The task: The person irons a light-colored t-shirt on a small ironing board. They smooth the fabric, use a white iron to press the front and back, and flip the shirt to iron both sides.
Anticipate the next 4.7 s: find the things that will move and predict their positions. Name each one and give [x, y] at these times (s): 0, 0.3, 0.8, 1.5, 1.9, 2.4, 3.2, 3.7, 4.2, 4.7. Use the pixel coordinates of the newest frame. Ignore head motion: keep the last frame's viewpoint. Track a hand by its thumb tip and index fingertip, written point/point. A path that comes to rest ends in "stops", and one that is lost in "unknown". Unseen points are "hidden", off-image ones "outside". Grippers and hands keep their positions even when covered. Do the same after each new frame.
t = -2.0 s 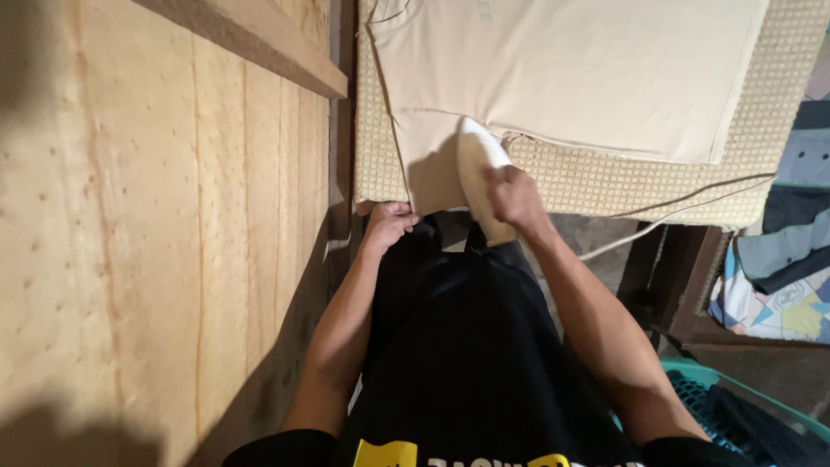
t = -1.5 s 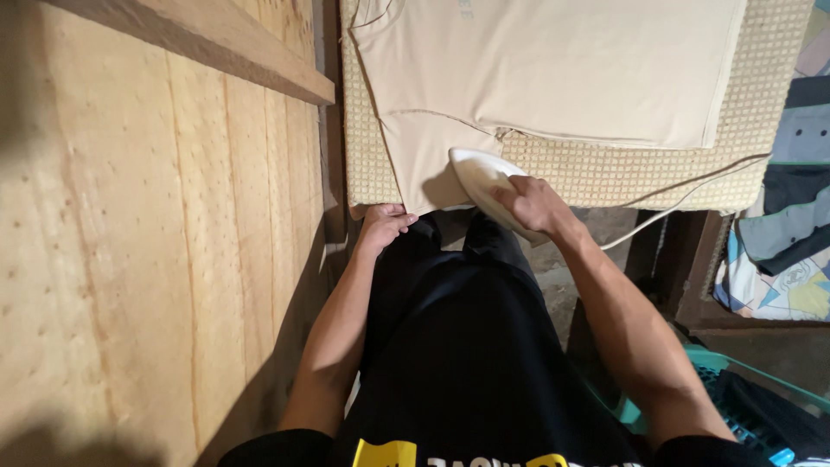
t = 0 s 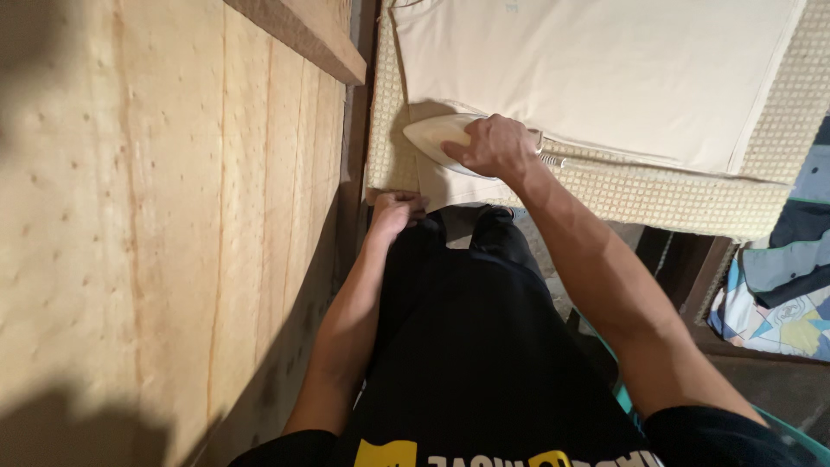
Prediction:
white clothes iron: [467, 141] [465, 157] [464, 139] [467, 160] [488, 161] [474, 138] [468, 146] [466, 136] [461, 138] [466, 173]
cream t-shirt: [586, 71] [589, 58] [583, 55] [585, 51] [585, 50] [586, 50] [586, 46] [590, 48] [591, 45] [589, 26]
right hand: [445, 152]/[451, 130] [445, 179]/[466, 163] [454, 152]/[453, 136] [440, 187]/[467, 170] [463, 184]/[491, 175] [455, 135]/[485, 134] [443, 147]/[471, 146] [443, 126]/[480, 141] [437, 141]/[475, 147] [443, 188]/[473, 181]

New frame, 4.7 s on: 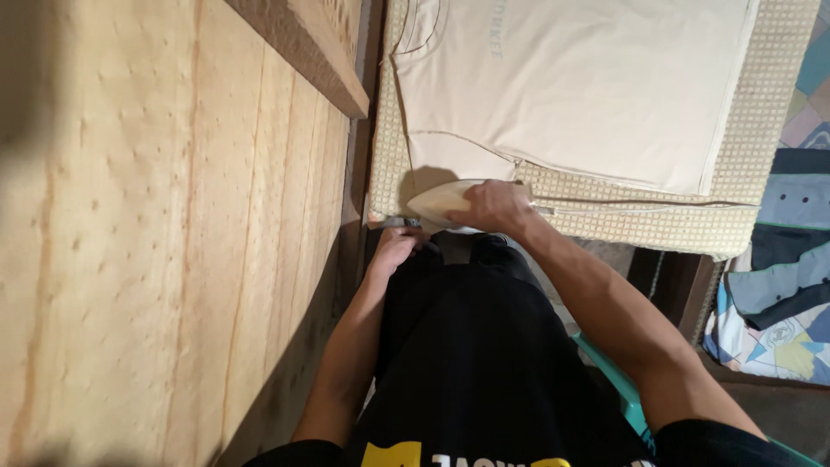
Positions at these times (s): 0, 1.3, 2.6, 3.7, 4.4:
white clothes iron: [467, 204] [510, 113] [435, 38] outside [460, 63]
cream t-shirt: [568, 78] [572, 62] [562, 60] [566, 52] [557, 65]
left hand: [425, 237]/[424, 236] [404, 137]/[391, 136] [380, 79]/[379, 90] [380, 81]/[375, 91] [377, 82]/[371, 94]
right hand: [446, 217]/[473, 211] [510, 103]/[512, 123] [440, 28]/[434, 14] outside/[442, 12] [459, 49]/[469, 74]

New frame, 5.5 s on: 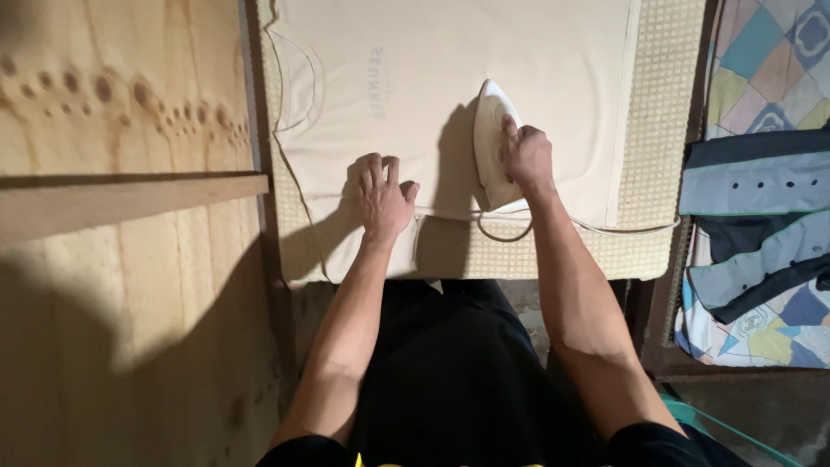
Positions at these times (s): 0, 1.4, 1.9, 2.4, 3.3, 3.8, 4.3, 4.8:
white clothes iron: [498, 148] [458, 170] [380, 178] [542, 154] [541, 202] [513, 200] [572, 175] [582, 131]
left hand: [416, 186]/[393, 158] [370, 224]/[337, 190] [342, 226]/[338, 190] [375, 231]/[337, 191] [454, 231]/[431, 200] [436, 238]/[415, 207] [432, 235]/[415, 205] [491, 193]/[473, 149]
right hand: [509, 118]/[510, 150] [462, 146]/[473, 168] [370, 170]/[390, 171] [556, 126]/[556, 159] [544, 200]/[543, 197] [499, 204]/[515, 201] [579, 156]/[574, 175] [598, 119]/[583, 133]

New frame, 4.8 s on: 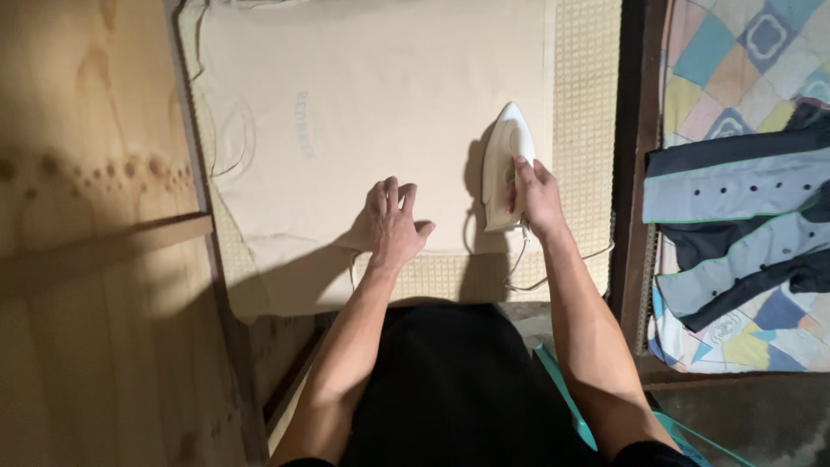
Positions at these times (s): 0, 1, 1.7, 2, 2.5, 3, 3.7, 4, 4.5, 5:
white clothes iron: [508, 169] [490, 135] [467, 92] [454, 123] [444, 99] [401, 85] [511, 160] [452, 186] [554, 173] [624, 103]
left hand: [433, 228]/[411, 186] [427, 224]/[410, 181] [427, 224]/[405, 176] [425, 225]/[387, 170] [424, 233]/[391, 173] [419, 226]/[359, 180] [420, 234]/[360, 186] [422, 239]/[360, 193] [422, 234]/[368, 202] [447, 236]/[410, 203]
right hand: [521, 157]/[511, 169] [502, 127]/[508, 133] [476, 77]/[473, 88] [459, 114]/[459, 126] [448, 87]/[445, 95] [399, 66]/[404, 86] [518, 148]/[527, 156] [450, 178]/[454, 184] [569, 164]/[555, 169] [611, 150]/[615, 129]

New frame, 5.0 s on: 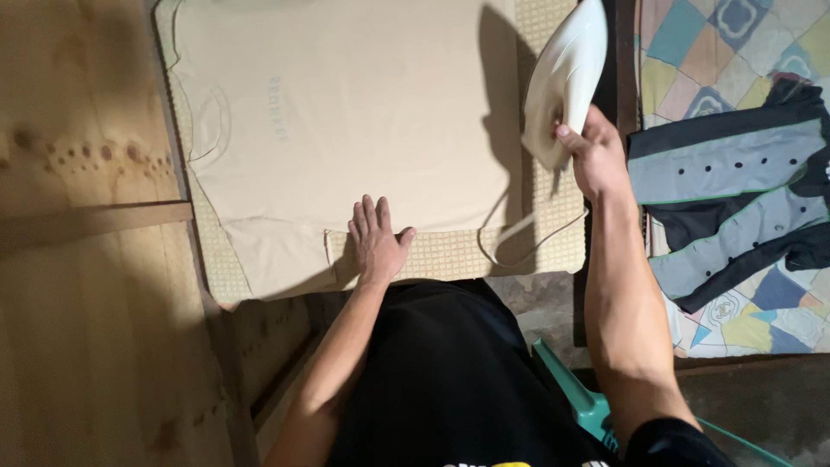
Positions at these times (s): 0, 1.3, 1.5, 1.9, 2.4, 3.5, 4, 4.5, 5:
white clothes iron: [565, 86] [594, 105] stops
cream t-shirt: [354, 104] [354, 104] [354, 104] [388, 100] [376, 114] [384, 221] [389, 196] [389, 196] [360, 185]
left hand: [415, 228]/[379, 196] [370, 232]/[343, 206] [307, 228]/[280, 222] [272, 232]/[270, 241] [250, 240]/[258, 236] [269, 359]/[274, 355] [270, 317]/[252, 310] [232, 167]/[220, 157] [228, 2]/outside
right hand: [558, 131]/[560, 111] [581, 168]/[600, 148] [537, 215]/[530, 222] [511, 213]/[504, 219] [506, 217]/[516, 206] [499, 337]/[509, 321] [500, 322]/[505, 312] [393, 199]/[399, 192] [344, 115]/[349, 88]

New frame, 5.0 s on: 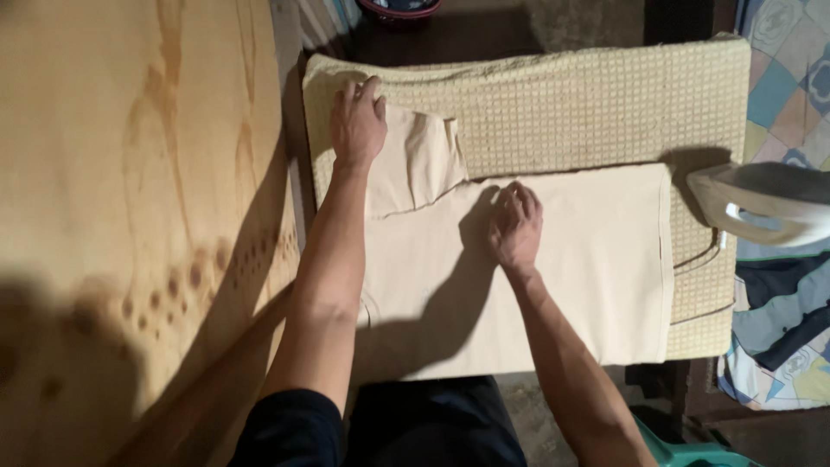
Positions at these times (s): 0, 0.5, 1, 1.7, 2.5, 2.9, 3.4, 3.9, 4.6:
white clothes iron: [761, 204] [761, 204] [761, 204] [761, 204] [761, 204] [761, 204] [761, 204] [730, 201] outside
left hand: [382, 99]/[375, 81] [387, 49]/[388, 54] [438, 167]/[437, 153] [350, 155]/[345, 136] [345, 142]/[346, 117] [394, 193]/[392, 169] [429, 240]/[410, 206] [530, 317]/[513, 283] [524, 312]/[510, 279]
right hand: [497, 215]/[507, 190] [483, 220]/[499, 188] [483, 222]/[499, 192] [440, 175]/[437, 164] [442, 160]/[438, 139] [455, 212]/[450, 185] [642, 277]/[665, 261] [741, 238]/[747, 222] outside

